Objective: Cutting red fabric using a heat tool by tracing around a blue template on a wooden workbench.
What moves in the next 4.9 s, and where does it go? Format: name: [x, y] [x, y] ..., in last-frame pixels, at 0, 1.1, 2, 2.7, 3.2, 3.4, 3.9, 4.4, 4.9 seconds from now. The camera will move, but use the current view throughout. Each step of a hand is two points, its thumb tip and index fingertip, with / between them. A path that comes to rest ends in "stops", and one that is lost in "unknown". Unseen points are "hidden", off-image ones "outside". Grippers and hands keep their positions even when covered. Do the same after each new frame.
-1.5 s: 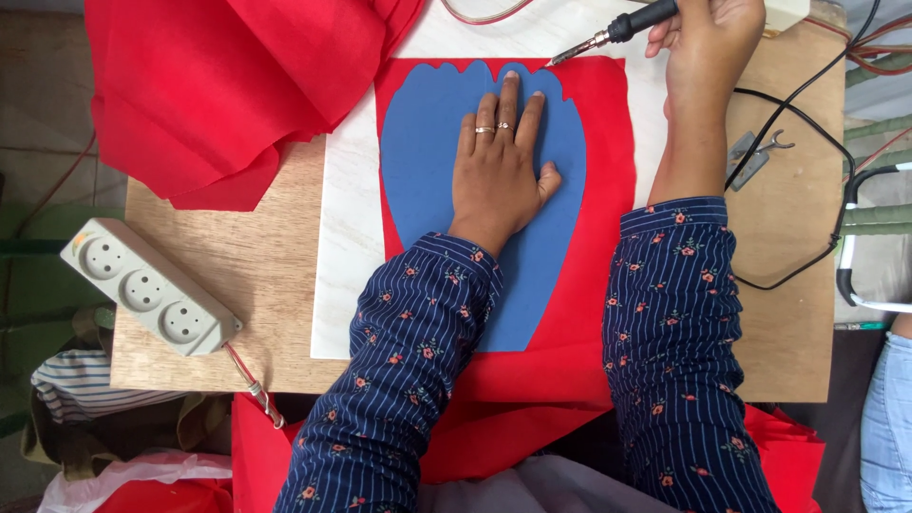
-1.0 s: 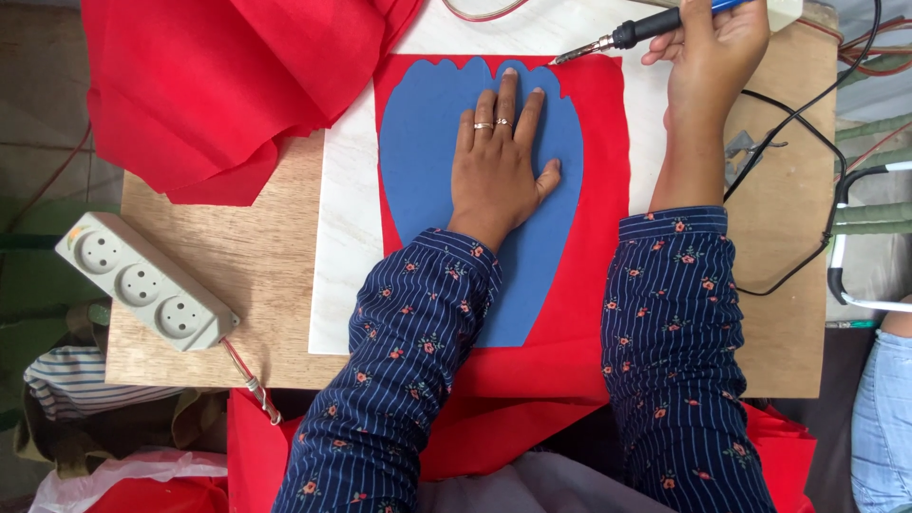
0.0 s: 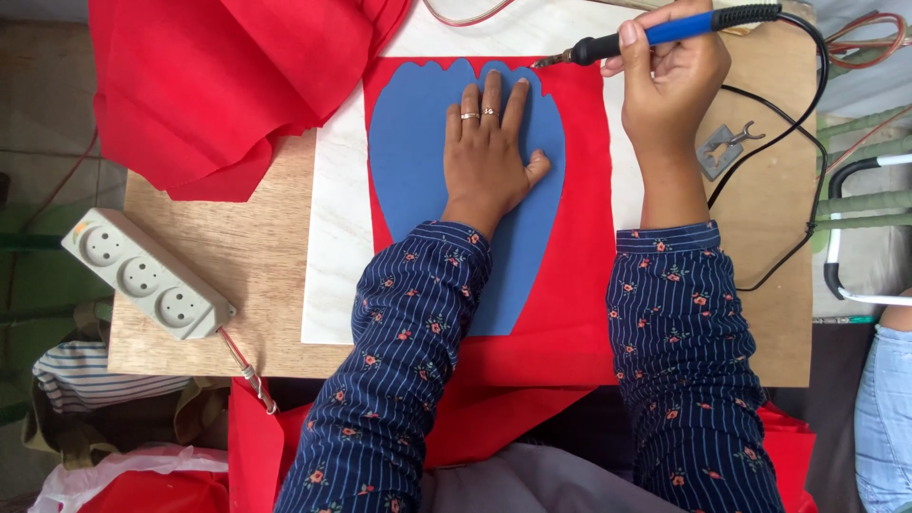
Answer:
blue and black soldering iron: [661, 33] [671, 65] [664, 85] [659, 93] [678, 47] [682, 46] [682, 47] [675, 49] [664, 42]
right hand: [631, 17]/[634, 30] [643, 47]/[653, 50] [630, 68]/[646, 67] [625, 78]/[642, 77] [651, 33]/[657, 41] [656, 30]/[660, 38] [658, 31]/[663, 37] [646, 37]/[659, 39] [636, 25]/[645, 34]

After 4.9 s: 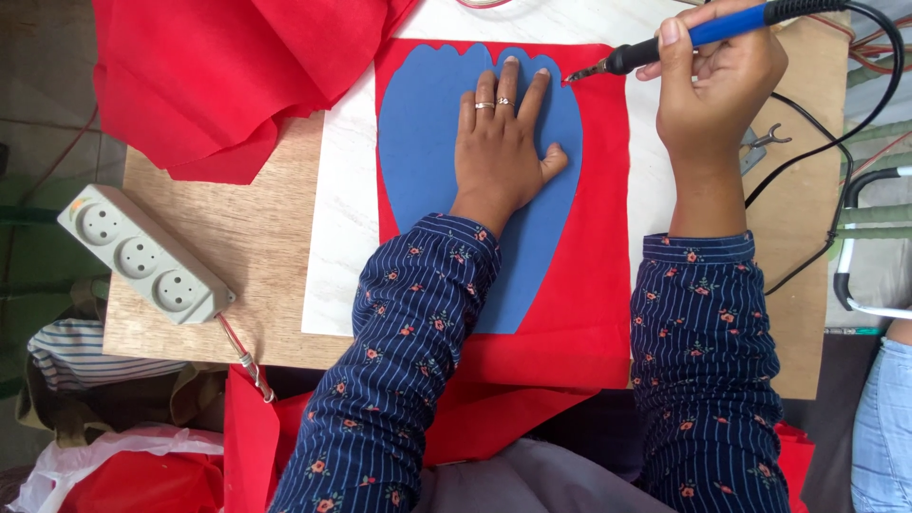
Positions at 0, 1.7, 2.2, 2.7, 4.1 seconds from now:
blue and black soldering iron: [698, 34] outside outside hidden outside
left hand: [558, 142]/[542, 70] [556, 146]/[530, 82] stops
right hand: [669, 15]/[678, 25] outside/[603, 0] outside unknown

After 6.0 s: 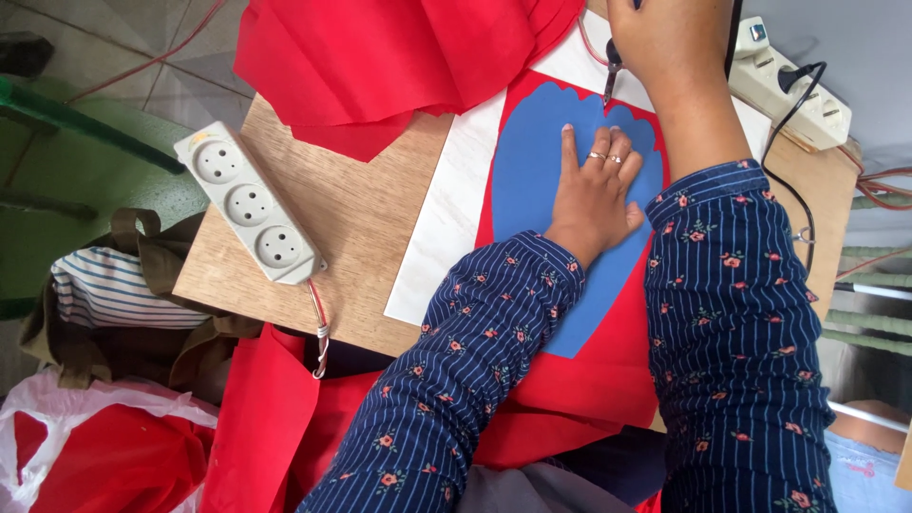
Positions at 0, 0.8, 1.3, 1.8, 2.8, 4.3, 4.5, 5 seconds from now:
blue and black soldering iron: hidden [605, 23] [613, 17] [623, 9] [579, 4] [539, 40] [540, 40] [550, 34]
left hand: [631, 209]/[625, 160] [630, 209]/[627, 163] [630, 180]/[628, 151] [621, 194]/[585, 119] stops

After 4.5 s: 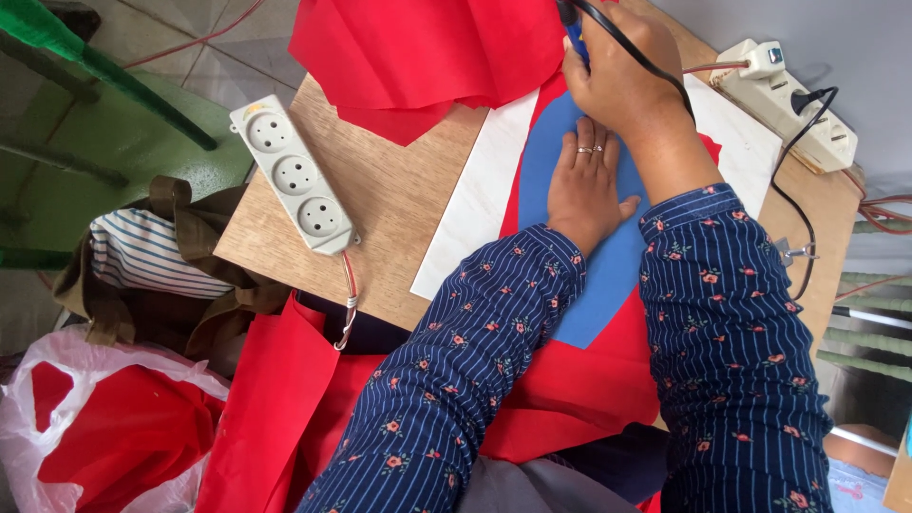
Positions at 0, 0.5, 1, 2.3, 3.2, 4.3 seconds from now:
blue and black soldering iron: [577, 43] [588, 37] [609, 5] [571, 11] [577, 10] [579, 6]
right hand: [572, 36]/[585, 35] [577, 20]/[594, 25] outside outside outside outside

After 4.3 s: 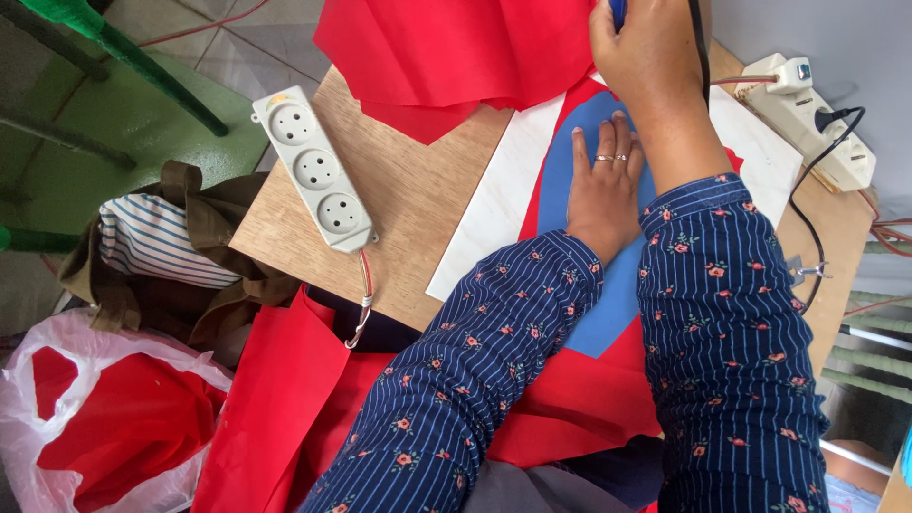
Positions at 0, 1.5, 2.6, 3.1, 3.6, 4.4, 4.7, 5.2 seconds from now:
blue and black soldering iron: [617, 13] [564, 58] [569, 74] [573, 88] [577, 105] [586, 123] [595, 134] [654, 79]
left hand: [665, 201]/[637, 133] [665, 189]/[654, 135] [660, 191]/[648, 149] [608, 206]/[598, 162] [561, 231]/[551, 186] [654, 208]/[644, 145] [661, 206]/[652, 138] [664, 205]/[643, 128]
right hand: outside [558, 45]/[573, 45] [555, 51]/[572, 61] [555, 66]/[575, 85] [560, 82]/[578, 110] [562, 100]/[580, 122] [568, 115]/[586, 126] [627, 56]/[643, 81]

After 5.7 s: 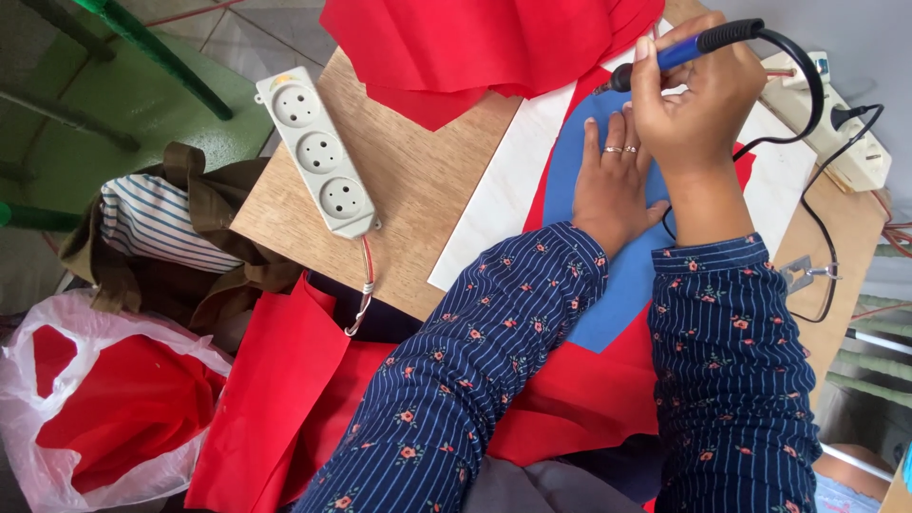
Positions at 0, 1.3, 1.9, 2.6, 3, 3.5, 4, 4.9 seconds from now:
blue and black soldering iron: [670, 56] [633, 109] [643, 98] [644, 114] [654, 108] [709, 30] [701, 21] [685, 18]
left hand: [671, 201]/[653, 119] [675, 174]/[663, 124] [673, 186]/[662, 137] [671, 173]/[660, 137] [671, 191]/[660, 137] [671, 200]/[647, 125] stops
right hand: [643, 35]/[661, 51] [605, 90]/[627, 96] [614, 80]/[630, 89] [611, 95]/[631, 105] [627, 86]/[643, 96] [684, 8]/[695, 32] [676, 1]/[686, 21] outside/[685, 4]

